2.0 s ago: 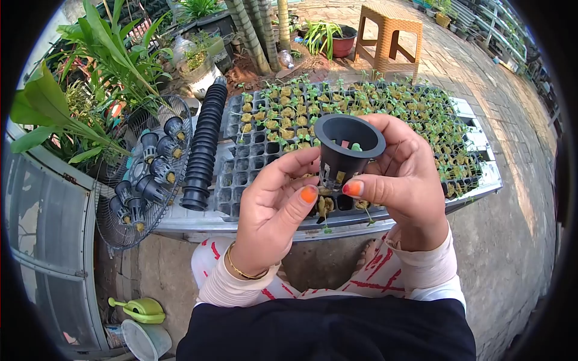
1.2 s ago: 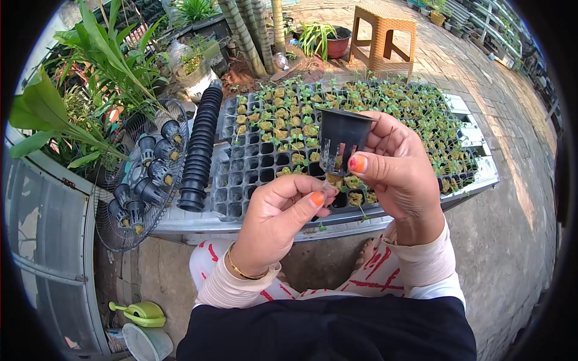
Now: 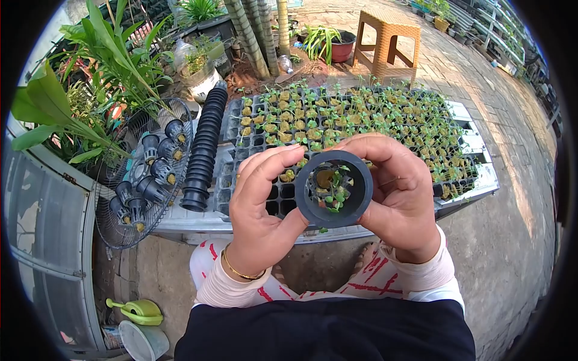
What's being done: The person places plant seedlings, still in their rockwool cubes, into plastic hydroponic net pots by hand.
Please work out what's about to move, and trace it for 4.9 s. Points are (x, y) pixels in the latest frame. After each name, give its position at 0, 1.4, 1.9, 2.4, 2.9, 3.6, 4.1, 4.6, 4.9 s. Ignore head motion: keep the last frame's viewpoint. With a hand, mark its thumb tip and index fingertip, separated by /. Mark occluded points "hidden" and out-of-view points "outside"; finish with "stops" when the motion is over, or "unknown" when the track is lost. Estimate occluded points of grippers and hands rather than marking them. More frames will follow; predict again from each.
black net pot with seedling: (333, 189) (295, 152) (291, 151) (283, 153) (258, 150) (143, 131) (156, 114) (158, 128) (158, 128)
left hand: (320, 204)/(299, 155) (290, 197)/(280, 185) (283, 186)/(277, 183) (277, 186)/(278, 185) (259, 185)/(270, 186) (80, 225)/(90, 202) (78, 228)/(85, 208) (81, 222)/(88, 199) (111, 191)/(122, 172)
right hand: (338, 200)/(336, 154) (291, 164)/(304, 126) (282, 158)/(303, 127) (272, 153)/(297, 125) (245, 155)/(277, 121) (137, 131)/(161, 120) (154, 117)/(167, 104) (161, 80)/(162, 78) (184, 68)/(180, 64)

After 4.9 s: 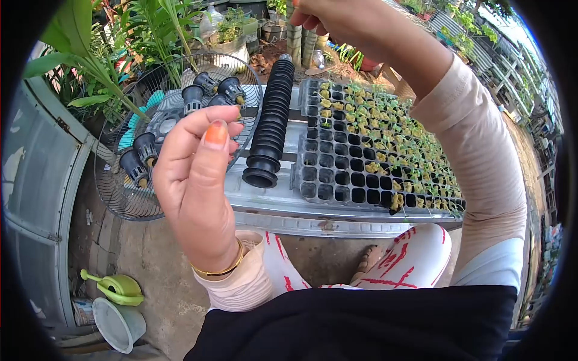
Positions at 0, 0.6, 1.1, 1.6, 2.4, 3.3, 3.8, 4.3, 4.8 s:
left hand: (213, 127)/(226, 106) (367, 162)/(364, 149) (377, 175)/(382, 160) (380, 180)/(387, 159) (374, 173)/(376, 166) (371, 162)/(375, 149) (372, 161)/(378, 145) (363, 164)/(377, 150) (356, 149)/(361, 141)
right hand: (316, 25)/(310, 20) (463, 156)/(457, 149) (439, 158)/(439, 153) (446, 162)/(445, 158) (433, 158)/(434, 149) (420, 136)/(415, 129) (409, 132)/(401, 129) (430, 142)/(424, 133) (392, 116)/(386, 113)

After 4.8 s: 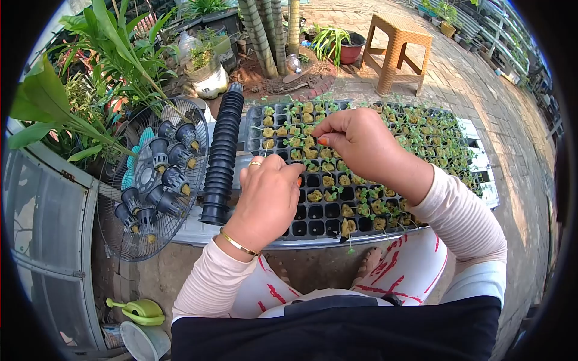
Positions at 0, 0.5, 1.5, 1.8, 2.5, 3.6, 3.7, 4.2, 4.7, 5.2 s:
seedling in rockwool cube: (312, 154) (306, 152) (310, 155) (308, 151) (308, 155) (391, 209) (400, 208) (451, 195) (437, 215) (450, 215)
left hand: (291, 182)/(299, 170) (295, 180)/(300, 168) (301, 183)/(296, 169) (299, 182)/(293, 164) (301, 171)/(295, 161) (348, 202)/(343, 186) (354, 205)/(351, 187) (204, 219)/(189, 208) (221, 221)/(200, 217) (220, 225)/(202, 219)
right hand: (326, 138)/(320, 135) (311, 141)/(309, 140) (314, 150)/(311, 149) (312, 146)/(314, 148) (317, 136)/(318, 136) (357, 209)/(360, 174) (364, 206)/(367, 177) (418, 182)/(426, 155) (412, 192)/(423, 164) (421, 190)/(433, 162)

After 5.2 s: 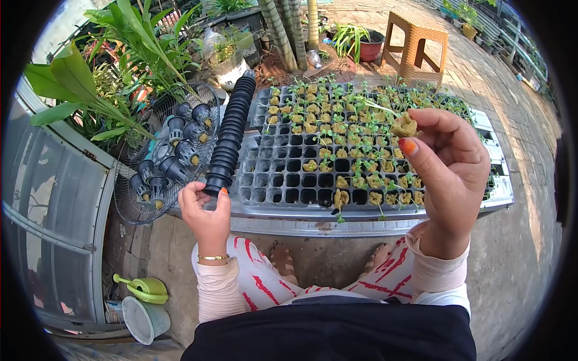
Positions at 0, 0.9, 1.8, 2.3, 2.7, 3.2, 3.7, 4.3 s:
seedling in rockwool cube: (404, 125) (239, 22) hidden hidden (276, 54) (427, 105) (407, 137) (382, 156)
black slotted net pot: (215, 187) (215, 188) (212, 200) (182, 211) (217, 182) (290, 129) (297, 147) (291, 154)
left hand: (220, 193)/(203, 184) (221, 196)/(202, 187) (219, 210)/(200, 193) (195, 238)/(166, 220) outside (272, 158)/(240, 92) (261, 143)/(278, 112) (254, 151)/(271, 117)
right hand: (401, 142)/(412, 112) (235, 31)/(238, 29) (258, 75)/(258, 73) (228, 61)/(233, 59) (282, 54)/(280, 48) (428, 116)/(423, 94) (413, 152)/(408, 122) (395, 170)/(387, 142)

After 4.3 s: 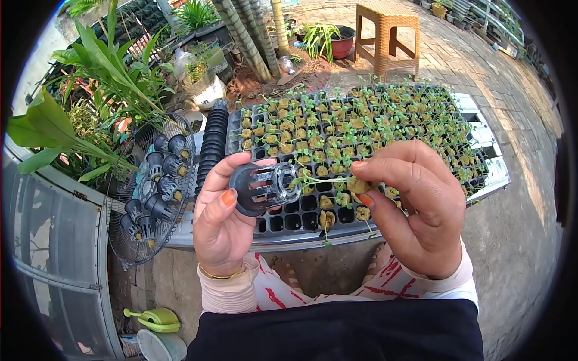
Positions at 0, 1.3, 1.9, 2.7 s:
seedling in rockwool cube: (359, 184) (350, 189) (349, 196) (354, 192)
black slotted net pot: (265, 188) (273, 185) (278, 186) (291, 191)
left hand: (223, 195)/(239, 150) (238, 190)/(247, 147) (242, 192)/(251, 147) (261, 201)/(265, 151)
right hand: (376, 194)/(361, 172) (367, 189)/(352, 174) (369, 199)/(333, 179) (368, 204)/(336, 177)

